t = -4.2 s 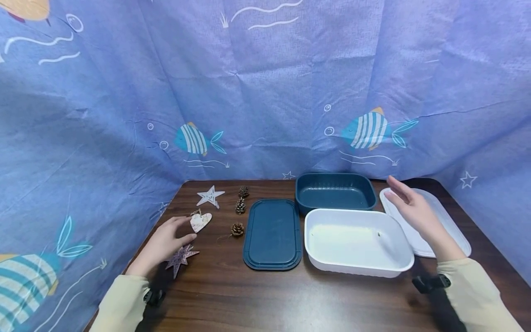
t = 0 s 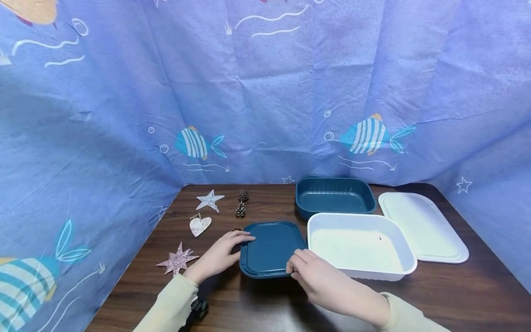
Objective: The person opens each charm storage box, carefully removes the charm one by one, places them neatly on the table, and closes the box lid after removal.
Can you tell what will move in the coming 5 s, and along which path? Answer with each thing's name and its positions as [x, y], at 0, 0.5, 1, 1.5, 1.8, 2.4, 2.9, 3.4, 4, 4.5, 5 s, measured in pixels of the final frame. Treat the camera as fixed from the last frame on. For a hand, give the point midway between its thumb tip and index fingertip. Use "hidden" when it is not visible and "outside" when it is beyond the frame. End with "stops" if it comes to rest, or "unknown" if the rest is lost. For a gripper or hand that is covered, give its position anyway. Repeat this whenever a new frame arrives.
dark teal lid: [273, 248] [270, 256] [268, 259] [269, 257] [269, 250] [274, 219] [300, 177] [323, 151] [333, 157] [335, 176] [336, 186]
left hand: [252, 247] [251, 245] [250, 246] [248, 242] [243, 234] [233, 202] [242, 177] [260, 160] [285, 157] [296, 173] [302, 181]
right hand: [291, 277] [297, 280] [296, 282] [301, 276] [310, 270] [330, 239] [361, 193] [386, 158] [381, 160] [376, 178] [374, 193]

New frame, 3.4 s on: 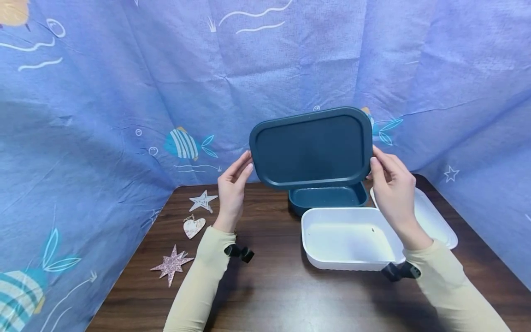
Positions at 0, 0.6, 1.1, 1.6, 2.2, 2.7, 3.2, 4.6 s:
dark teal lid: [312, 148] [323, 153] [326, 171] [328, 182] [328, 188] [326, 187] [312, 186] [304, 187]
dark teal box: [328, 196] [328, 196] [328, 196] [328, 196] [328, 196] [334, 204] [315, 205] [305, 207]
left hand: [250, 159] [275, 155] [287, 170] [294, 178] [295, 189] [294, 190] [281, 189] [273, 189]
right hand: [373, 152] [370, 154] [366, 171] [365, 186] [366, 192] [362, 191] [345, 191] [337, 196]

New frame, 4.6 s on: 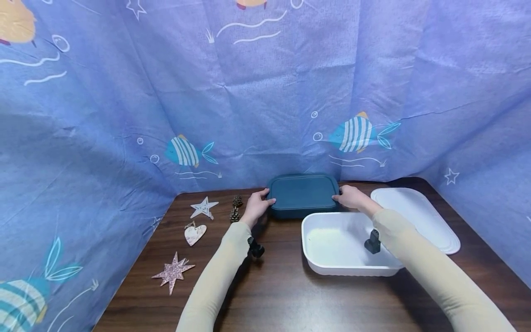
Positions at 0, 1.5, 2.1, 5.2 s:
left hand: [272, 194] [282, 188] [283, 188] [371, 197]
right hand: [336, 200] [323, 190] [324, 190] unknown

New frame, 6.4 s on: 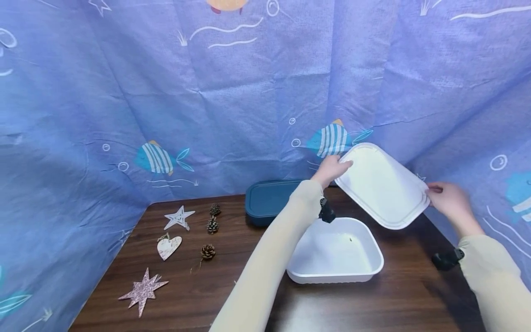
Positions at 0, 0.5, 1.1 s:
white lid: [382, 185] [373, 147] hidden
left hand: [348, 158] [331, 119] unknown
right hand: [431, 188] [428, 149] unknown

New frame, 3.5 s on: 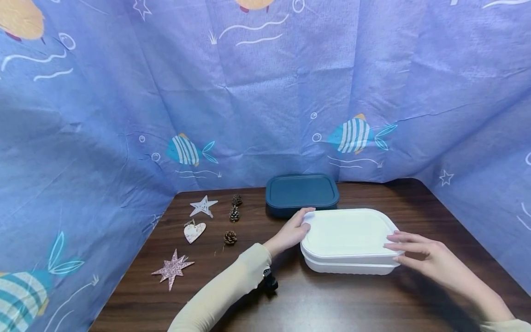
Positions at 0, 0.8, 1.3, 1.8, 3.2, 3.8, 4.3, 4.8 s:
white lid: [349, 233] [349, 239] [351, 239] [353, 240] [309, 247] stops
white box: [350, 266] [350, 266] [355, 269] [355, 272] [310, 280] stops
left hand: [313, 217] [314, 221] [317, 222] [320, 225] [286, 231] unknown
right hand: [394, 256] [391, 269] [390, 246] [387, 215] [331, 228] [326, 234] unknown

